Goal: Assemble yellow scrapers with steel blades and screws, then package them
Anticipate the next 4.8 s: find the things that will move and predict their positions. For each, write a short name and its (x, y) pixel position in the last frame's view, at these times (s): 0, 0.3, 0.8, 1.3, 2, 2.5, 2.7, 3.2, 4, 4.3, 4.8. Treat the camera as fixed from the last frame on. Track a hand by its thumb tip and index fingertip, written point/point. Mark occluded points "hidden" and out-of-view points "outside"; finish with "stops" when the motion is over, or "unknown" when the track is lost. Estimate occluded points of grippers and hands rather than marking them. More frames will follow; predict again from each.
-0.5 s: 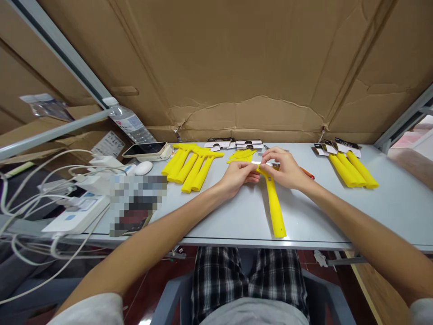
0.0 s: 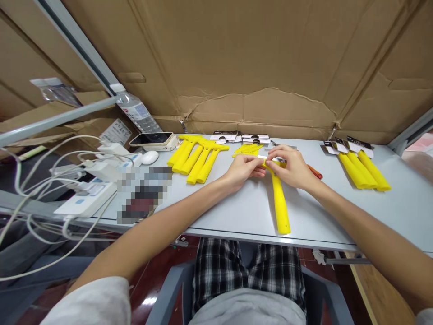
yellow plastic scraper: (279, 193) (275, 187) (271, 181) (272, 181) (273, 179) (276, 179) (276, 179) (278, 179) (277, 180) (274, 179) (274, 177)
steel scraper blade: (262, 157) (267, 153) (267, 148) (266, 148) (261, 146) (266, 148) (267, 149) (268, 149) hidden hidden hidden
left hand: (264, 161)/(267, 164) (260, 156)/(262, 159) (256, 150)/(256, 155) (255, 151)/(257, 155) (256, 151)/(254, 142) (256, 153)/(256, 148) (256, 153)/(256, 147) (256, 154)/(257, 149) (255, 153)/(256, 149) (254, 152)/(255, 149) (252, 150)/(256, 145)
right hand: (267, 161)/(266, 162) (278, 151)/(277, 145) (275, 154)/(273, 157) (274, 154)/(275, 147) (275, 152)/(276, 150) (277, 151)/(276, 147) (276, 151)/(276, 147) (277, 152)/(278, 146) stops

